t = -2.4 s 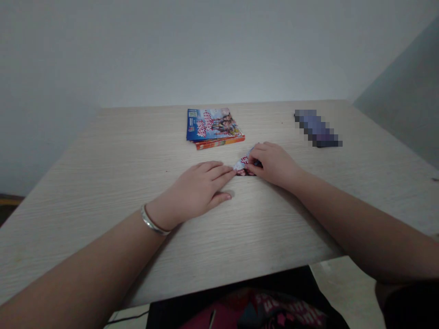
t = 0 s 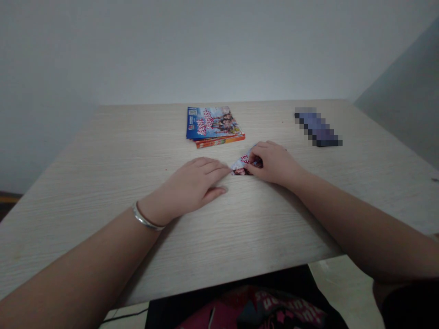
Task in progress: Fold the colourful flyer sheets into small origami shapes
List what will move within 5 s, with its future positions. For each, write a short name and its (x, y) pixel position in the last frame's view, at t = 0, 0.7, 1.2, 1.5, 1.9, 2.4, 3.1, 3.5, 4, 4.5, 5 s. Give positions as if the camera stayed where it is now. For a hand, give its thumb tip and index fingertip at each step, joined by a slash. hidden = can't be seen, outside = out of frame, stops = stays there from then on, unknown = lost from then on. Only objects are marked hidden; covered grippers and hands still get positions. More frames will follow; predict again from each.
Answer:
colourful folded flyer sheet: (245, 164) (246, 163) (246, 163) (246, 161) (245, 155) (245, 155) (244, 153) (245, 153) (248, 153) (249, 153) (243, 154)
left hand: (227, 191)/(230, 173) (229, 194)/(232, 173) (227, 183)/(225, 174) (232, 201)/(236, 172) (235, 204)/(235, 175) (232, 197)/(239, 175) (234, 196)/(239, 173) (234, 193)/(238, 175) (234, 193)/(238, 175) (233, 193)/(238, 175) (231, 187)/(235, 176)
right hand: (247, 165)/(251, 165) (247, 164)/(252, 165) (247, 164)/(253, 165) (246, 163)/(250, 164) (246, 157)/(249, 153) (249, 155)/(253, 156) (241, 168)/(247, 166) (241, 167)/(250, 165) (258, 163)/(266, 153) (272, 161)/(279, 152) (249, 165)/(248, 161)

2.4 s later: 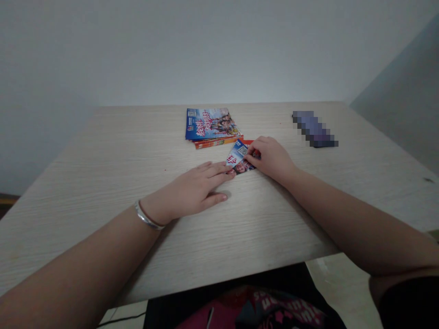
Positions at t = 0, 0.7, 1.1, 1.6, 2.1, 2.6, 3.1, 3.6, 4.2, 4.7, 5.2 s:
left hand: (228, 198)/(235, 177) (230, 197)/(235, 175) (230, 194)/(234, 176) (230, 193)/(234, 176) (229, 194)/(234, 176) (227, 187)/(232, 177) (225, 180)/(226, 177) (226, 180)/(224, 178) (224, 170)/(222, 174) (227, 171)/(220, 174) (219, 168)/(213, 173)
right hand: (245, 157)/(249, 158) (237, 170)/(243, 167) (237, 169)/(246, 167) (254, 165)/(261, 155) (267, 163)/(274, 154) (244, 167)/(243, 163) (237, 176)/(236, 173) (239, 176)/(235, 175) (238, 167)/(235, 167) (242, 168)/(239, 168) (256, 160)/(252, 159)

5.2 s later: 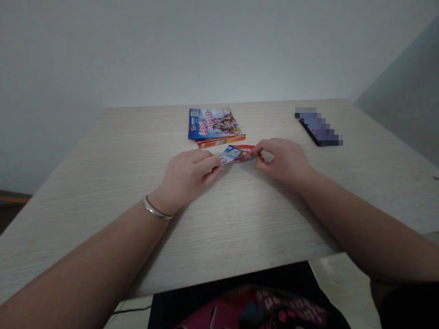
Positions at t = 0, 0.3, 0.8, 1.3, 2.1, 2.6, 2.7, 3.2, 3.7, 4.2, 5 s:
colourful folded flyer sheet: (237, 154) (238, 153) (240, 155) (235, 163) (239, 164) (247, 159) (249, 155) (234, 166) (234, 167) (231, 167) (235, 170)
left hand: (221, 167)/(215, 171) (218, 166)/(213, 170) (215, 163)/(214, 166) (219, 169)/(220, 172) (211, 172)/(209, 175) (204, 170)/(202, 173) (203, 168)/(201, 171) (224, 182)/(229, 171) (226, 182)/(231, 172) (222, 179)/(235, 170) (216, 179)/(216, 173)
right hand: (257, 159)/(254, 158) (266, 153)/(261, 151) (262, 159)/(250, 155) (245, 164)/(238, 164) (250, 170)/(246, 171) (263, 161)/(259, 163) (263, 159)/(260, 162) (248, 169)/(248, 169) (246, 169)/(237, 151) (255, 175)/(251, 175) (257, 180)/(257, 172)

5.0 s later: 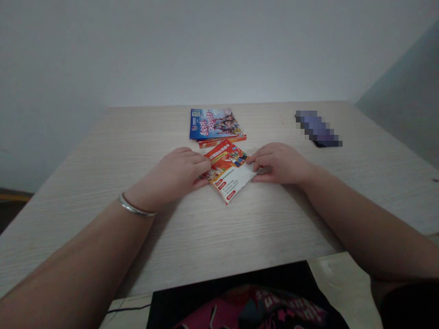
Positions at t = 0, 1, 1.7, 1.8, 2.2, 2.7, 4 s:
colourful folded flyer sheet: (229, 170) (221, 156) (228, 158) (230, 158) (235, 157) (232, 160) (231, 155)
left hand: (210, 179)/(211, 173) (210, 163)/(204, 138) (212, 170)/(213, 146) (209, 170)/(213, 146) (209, 166)/(212, 161) (207, 172)/(207, 160) (206, 166)/(214, 157)
right hand: (251, 180)/(251, 173) (237, 161)/(239, 153) (251, 166)/(252, 154) (255, 165)/(255, 153) (258, 165)/(259, 151) (260, 164)/(257, 149) (256, 158)/(248, 152)

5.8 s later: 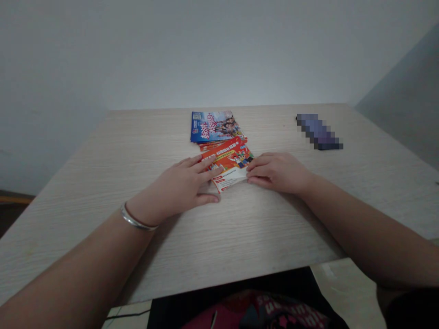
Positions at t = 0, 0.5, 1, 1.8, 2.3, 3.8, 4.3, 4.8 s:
left hand: (220, 198)/(224, 176) (218, 183)/(217, 187) (218, 186)/(222, 182) (219, 189)/(224, 180) (217, 188)/(224, 178) (214, 189)/(227, 182) (216, 193)/(220, 180) (211, 171)/(207, 174)
right hand: (249, 179)/(247, 179) (243, 180)/(243, 181) (249, 179)/(249, 182) (253, 168)/(251, 166) (247, 176)/(245, 170) (255, 163)/(241, 159) (252, 174)/(245, 173) (247, 170)/(251, 174)

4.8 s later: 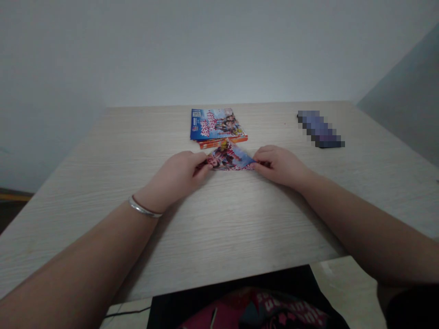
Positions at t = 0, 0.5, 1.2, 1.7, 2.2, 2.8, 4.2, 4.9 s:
colourful folded flyer sheet: (229, 158) (225, 160) (226, 157) (226, 163) (224, 161) (224, 163) (217, 157) (216, 157)
left hand: (212, 166)/(208, 170) (207, 164)/(205, 157) (207, 165)/(217, 149) (218, 186)/(220, 179) (215, 174)/(216, 180) (217, 178)/(213, 186) (211, 182)/(218, 175) (211, 182)/(218, 175)
right hand: (249, 166)/(253, 171) (246, 166)/(242, 160) (253, 169)/(253, 168) (250, 176)/(252, 178) (247, 174)/(247, 176) (246, 177)/(251, 179) (240, 169)/(239, 171) (239, 169)/(237, 170)

